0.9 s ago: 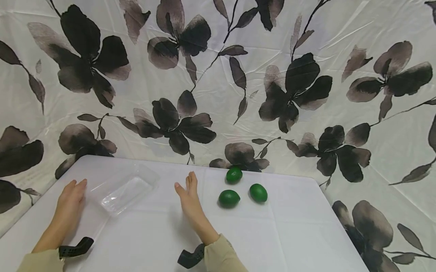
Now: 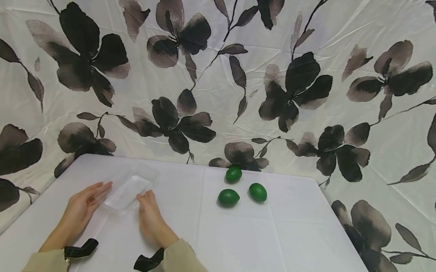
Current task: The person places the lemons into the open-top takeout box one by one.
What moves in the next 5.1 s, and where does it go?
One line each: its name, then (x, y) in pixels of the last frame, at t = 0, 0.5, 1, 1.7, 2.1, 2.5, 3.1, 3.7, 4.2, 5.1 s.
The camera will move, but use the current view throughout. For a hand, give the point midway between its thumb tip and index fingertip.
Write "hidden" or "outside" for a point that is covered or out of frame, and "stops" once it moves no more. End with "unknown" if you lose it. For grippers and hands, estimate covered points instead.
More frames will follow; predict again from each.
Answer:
clear plastic takeout box: (128, 190) (136, 189) (155, 194) (181, 204) (190, 209) (192, 209) stops
left hand: (95, 182) (109, 185) (128, 190) (154, 207) (165, 211) (166, 210) (163, 200) (179, 208) unknown
right hand: (136, 191) (147, 188) (167, 194) (194, 203) (204, 208) (209, 209) (225, 199) (235, 186) (222, 187) (217, 194)

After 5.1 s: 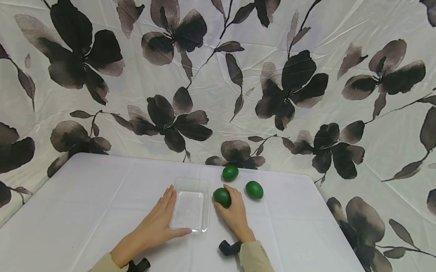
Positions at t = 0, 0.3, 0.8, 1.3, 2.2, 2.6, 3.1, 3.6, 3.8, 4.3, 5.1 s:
dark green lemon: (222, 197) (223, 197) (221, 185) (199, 176) (186, 194) stops
right hand: (214, 192) (215, 193) (213, 182) (191, 175) (178, 193) (180, 193) (180, 191) (181, 193) (186, 187) (224, 169) (249, 188)

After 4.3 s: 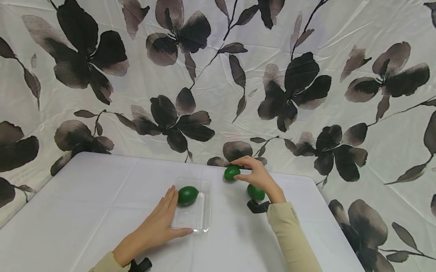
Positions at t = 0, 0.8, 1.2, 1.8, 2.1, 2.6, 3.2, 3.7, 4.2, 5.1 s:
green lemon: (255, 192) (255, 192) (256, 192) (254, 190) (250, 181) (234, 169) (209, 182) (201, 199) (198, 207) (198, 208)
right hand: (226, 170) (251, 189) (247, 191) (245, 188) (240, 181) (224, 169) (200, 181) (190, 198) (188, 208) (188, 208)

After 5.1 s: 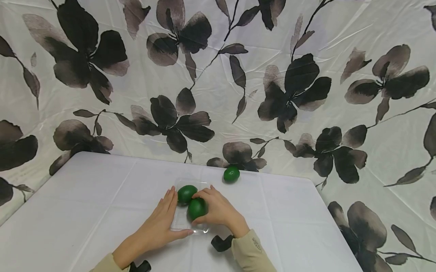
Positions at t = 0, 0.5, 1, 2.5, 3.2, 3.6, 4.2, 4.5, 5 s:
green lemon: (231, 175) (231, 175) (232, 174) (231, 183) (224, 180) (203, 187) (186, 211) (184, 214) (181, 219)
right hand: (187, 209) (196, 187) (226, 164) (222, 179) (213, 176) (193, 185) (178, 211) (177, 214) (177, 215)

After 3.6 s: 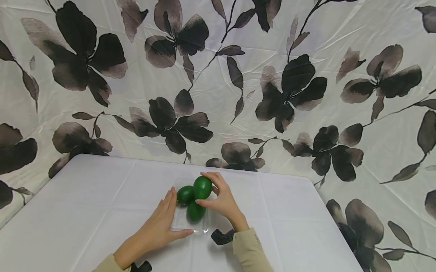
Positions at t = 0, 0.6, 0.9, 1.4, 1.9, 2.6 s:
green lemon: (202, 187) (185, 211) (183, 214) (181, 219) stops
right hand: (193, 186) (178, 212) (177, 214) (176, 215) stops

